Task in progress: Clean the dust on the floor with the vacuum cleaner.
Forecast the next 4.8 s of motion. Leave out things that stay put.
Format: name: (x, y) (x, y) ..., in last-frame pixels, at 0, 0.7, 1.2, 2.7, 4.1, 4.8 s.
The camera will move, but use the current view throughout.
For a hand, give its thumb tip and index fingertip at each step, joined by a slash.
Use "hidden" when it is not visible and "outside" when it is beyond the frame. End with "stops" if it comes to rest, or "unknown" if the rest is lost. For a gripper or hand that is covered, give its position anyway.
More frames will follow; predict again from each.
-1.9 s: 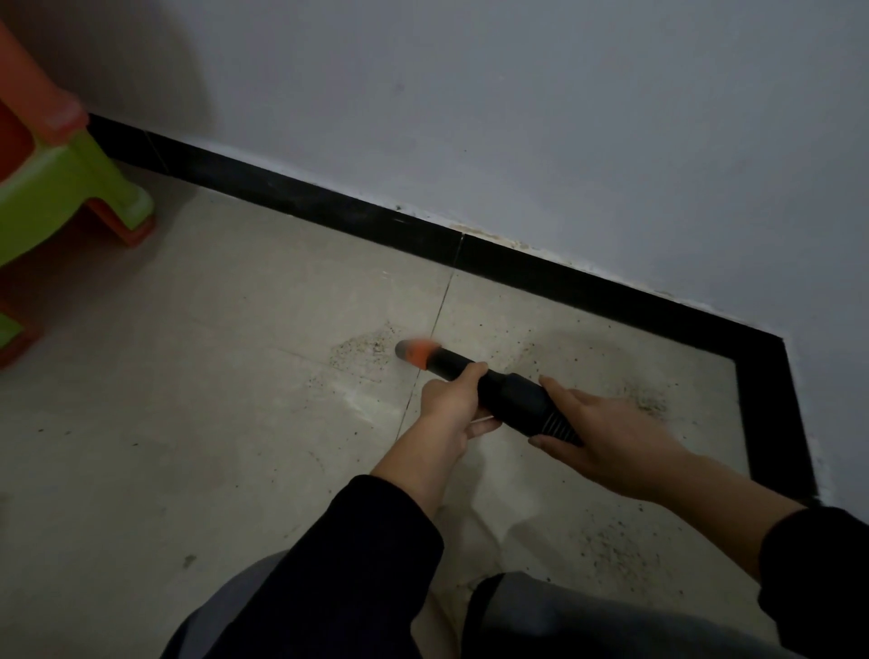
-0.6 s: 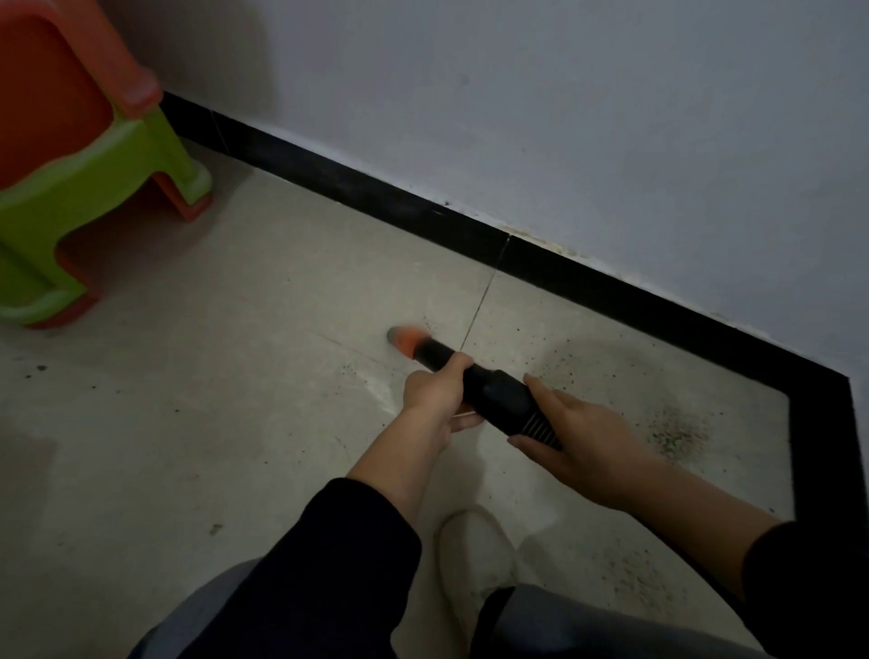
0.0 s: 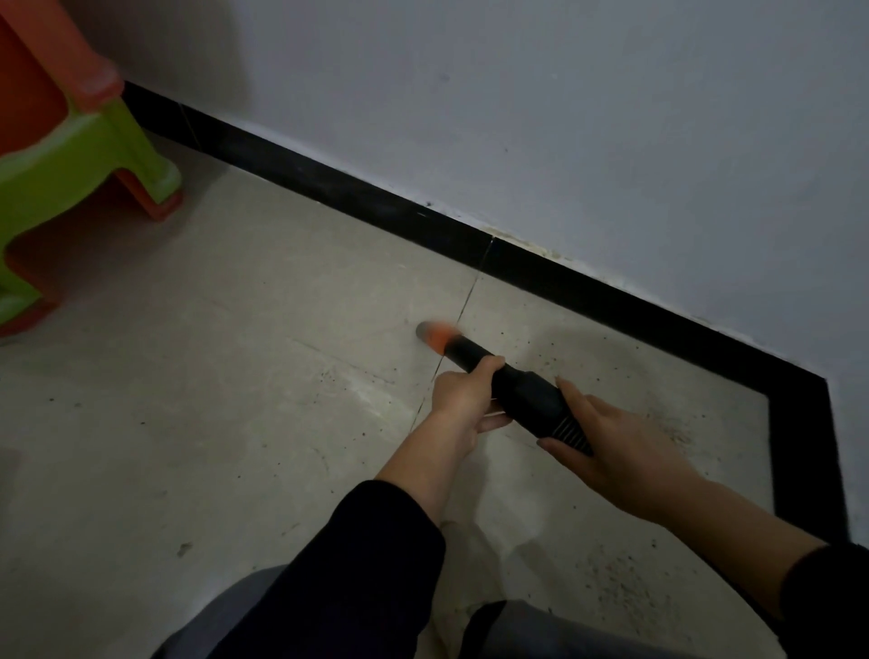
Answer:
vacuum hose with black and orange nozzle handle: (513, 389) (483, 394) (438, 430) (469, 427) (468, 483) (354, 506)
left hand: (501, 362)/(486, 374) (464, 363)/(448, 375) (414, 402)/(405, 414) (448, 395)/(444, 417) (439, 447)/(425, 480) (334, 473)/(326, 505)
right hand: (535, 430)/(551, 356) (498, 430)/(509, 354) (462, 472)/(464, 381) (522, 510)/(531, 417) (544, 568)/(535, 459) (415, 577)/(415, 468)

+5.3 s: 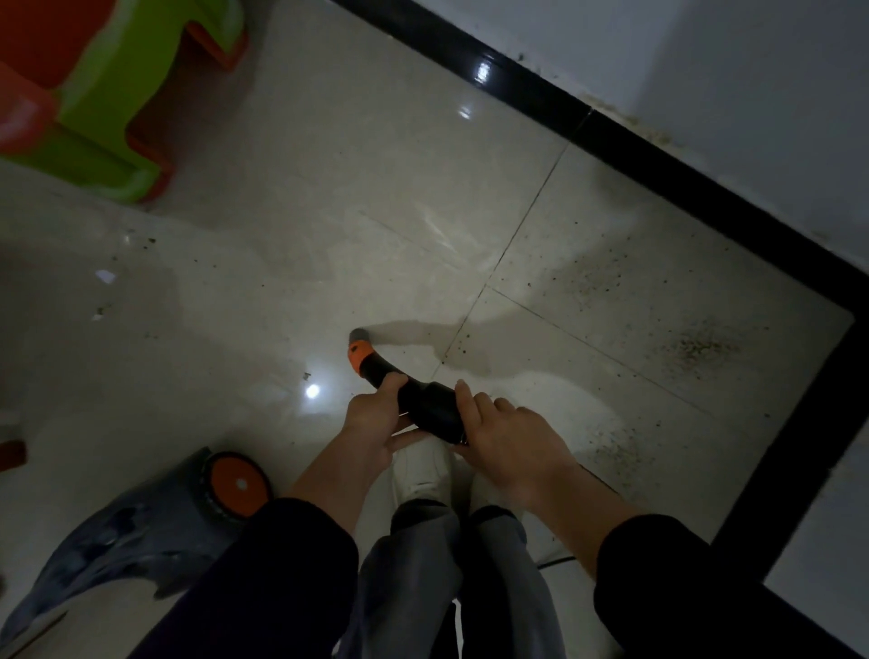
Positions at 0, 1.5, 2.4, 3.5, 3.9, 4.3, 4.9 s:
vacuum hose with black and orange nozzle handle: (421, 402) (545, 416) (501, 462) (508, 405) (553, 396) (570, 381) (519, 367)
left hand: (408, 381)/(406, 392) (527, 390)/(518, 403) (483, 438)/(487, 450) (494, 376)/(481, 390) (545, 364)/(527, 380) (563, 350)/(542, 364) (537, 343)/(517, 352)
right hand: (470, 471)/(477, 398) (594, 476)/(606, 408) (558, 518)/(557, 449) (545, 480)/(568, 415) (576, 479)/(611, 423) (593, 421)/(631, 369) (499, 436)/(560, 411)

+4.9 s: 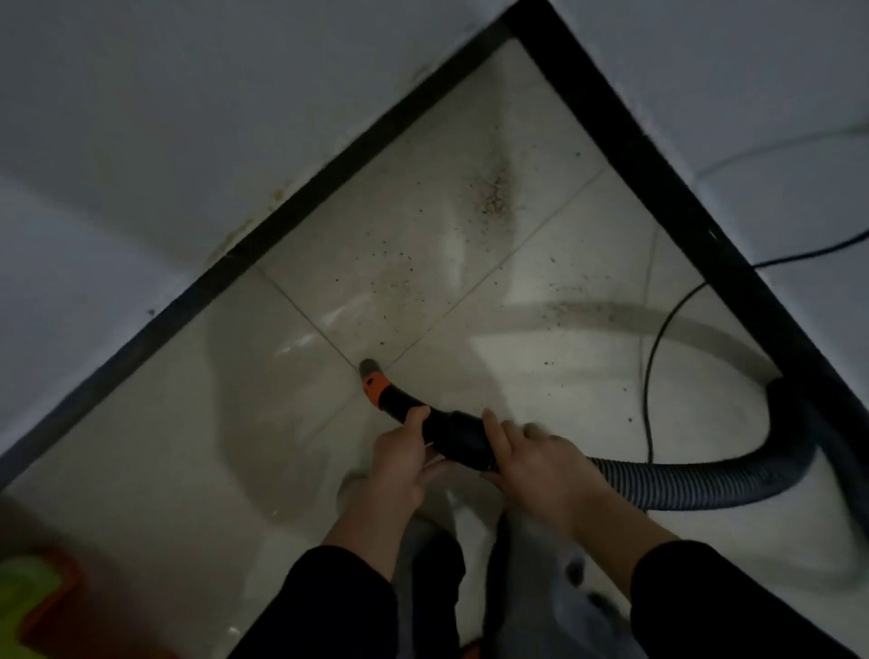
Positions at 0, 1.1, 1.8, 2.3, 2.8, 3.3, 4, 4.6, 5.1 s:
vacuum hose with black and orange nozzle handle: (448, 432) (420, 442) (379, 428) (339, 402) (372, 426) (403, 398) (324, 498) (402, 494) (460, 536)
left hand: (431, 410)/(435, 425) (409, 417)/(406, 429) (368, 397)/(368, 409) (327, 367)/(327, 381) (366, 392)/(368, 390) (396, 353)/(395, 344) (366, 458)/(360, 452) (427, 465)/(426, 451) (483, 513)/(482, 492)
right hand: (505, 473)/(501, 410) (460, 503)/(477, 438) (389, 462)/(419, 403) (345, 436)/(375, 380) (389, 469)/(407, 429) (669, 553)/(693, 552) outside (420, 627)/(434, 542) (431, 589)/(450, 553)

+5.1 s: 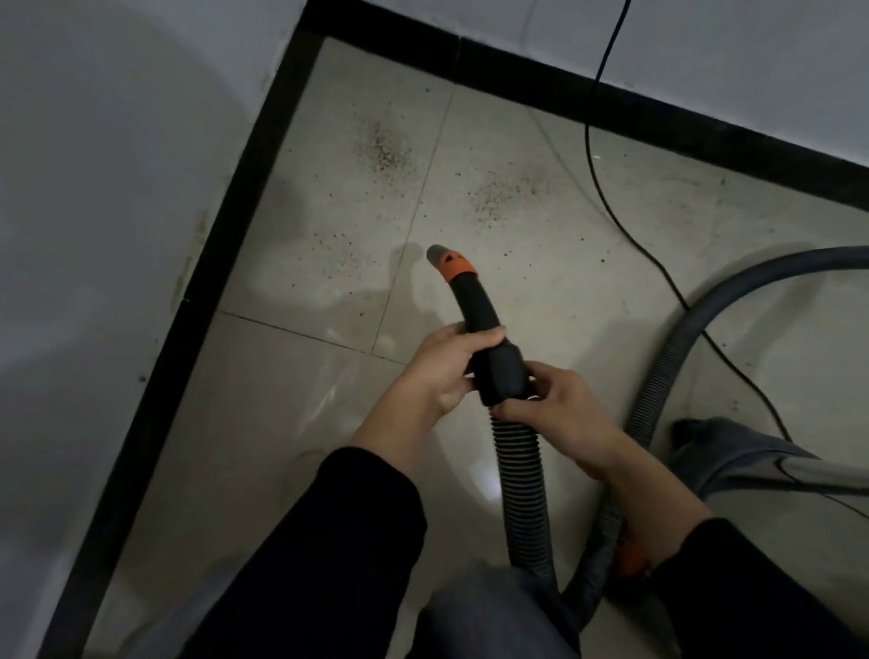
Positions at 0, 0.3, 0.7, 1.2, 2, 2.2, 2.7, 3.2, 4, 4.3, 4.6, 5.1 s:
vacuum hose with black and orange nozzle handle: (496, 364) (522, 341) (558, 343) (563, 372) (524, 350) (523, 348) (506, 344) (452, 346) (412, 355) (421, 341) (425, 328) (406, 323)
left hand: (503, 334)/(496, 331) (530, 318)/(528, 322) (565, 322)/(558, 326) (567, 355)/(562, 351) (523, 327)/(518, 326) (513, 319)/(511, 324) (492, 315)/(490, 316) (432, 321)/(434, 320) (390, 331)/(390, 337) (401, 318)/(402, 321) (403, 305)/(403, 307) (378, 303)/(379, 306)
right hand: (495, 412)/(495, 380) (510, 372)/(519, 357) (551, 357)/(554, 364) (555, 388)/(563, 395) (518, 368)/(521, 369) (517, 369)/(524, 370) (499, 377)/(507, 367) (451, 379)/(455, 366) (418, 390)/(417, 370) (427, 379)/(433, 354) (430, 361)/(437, 339) (411, 357)/(412, 334)

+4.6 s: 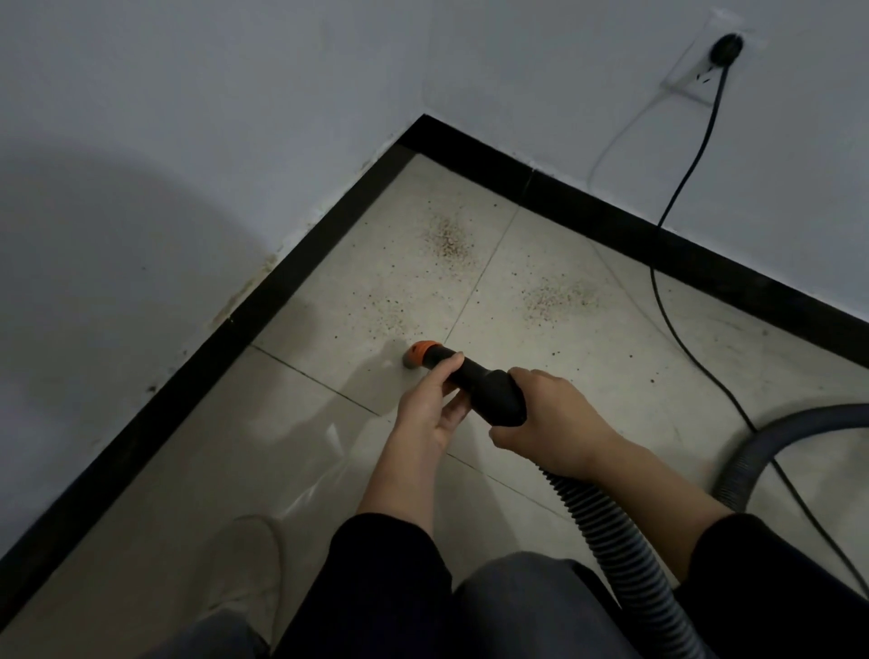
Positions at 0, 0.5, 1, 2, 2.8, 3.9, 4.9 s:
vacuum hose with black and orange nozzle handle: (487, 390) (469, 379) (435, 374) (497, 359) (527, 341) (519, 318) (478, 327)
left hand: (467, 360)/(462, 368) (441, 352)/(437, 360) (407, 349)/(406, 357) (475, 330)/(472, 342) (510, 312)/(504, 326) (504, 290)/(496, 306) (459, 302)/(457, 316)
right hand: (492, 426)/(503, 402) (473, 414)/(477, 390) (443, 409)/(444, 380) (498, 389)/(507, 369) (527, 370)/(533, 349) (515, 345)/(522, 324) (480, 357)/(485, 338)

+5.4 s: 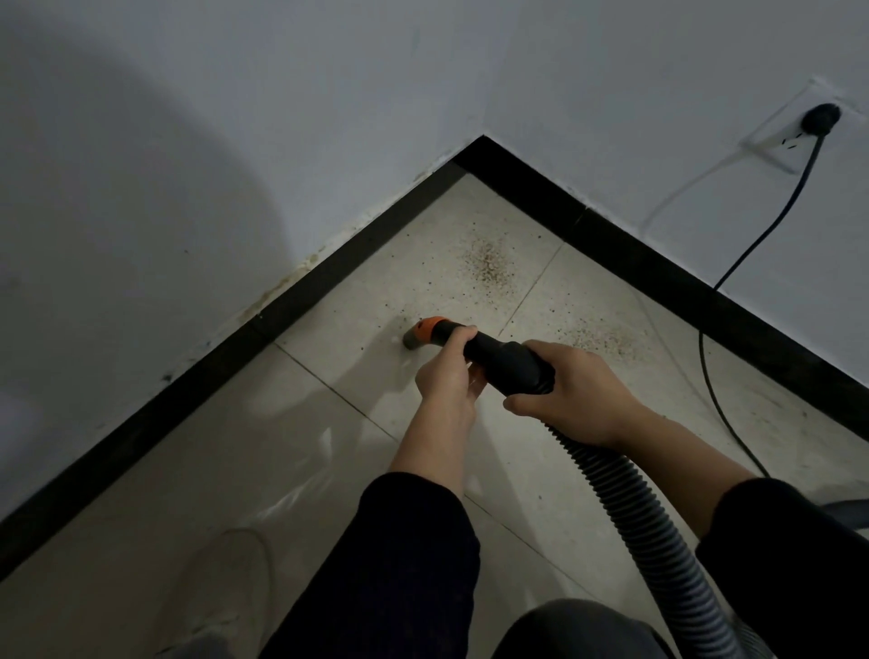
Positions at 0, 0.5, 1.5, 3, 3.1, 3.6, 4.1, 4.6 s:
vacuum hose with black and orange nozzle handle: (502, 363) (468, 362) (409, 372) (391, 401) (402, 408) (452, 411) (413, 363) (411, 351)
left hand: (483, 334)/(477, 348) (448, 335)/(442, 349) (382, 346)/(378, 359) (358, 378)/(355, 391) (369, 385)/(366, 398) (424, 382)/(418, 394) (390, 331)/(389, 342) (393, 317)/(392, 325)
right hand: (506, 396)/(509, 371) (476, 398)/(478, 371) (417, 410)/(412, 377) (405, 442)/(395, 407) (418, 449)/(409, 415) (471, 455)/(466, 424) (422, 399)/(425, 366) (414, 384)/(426, 357)

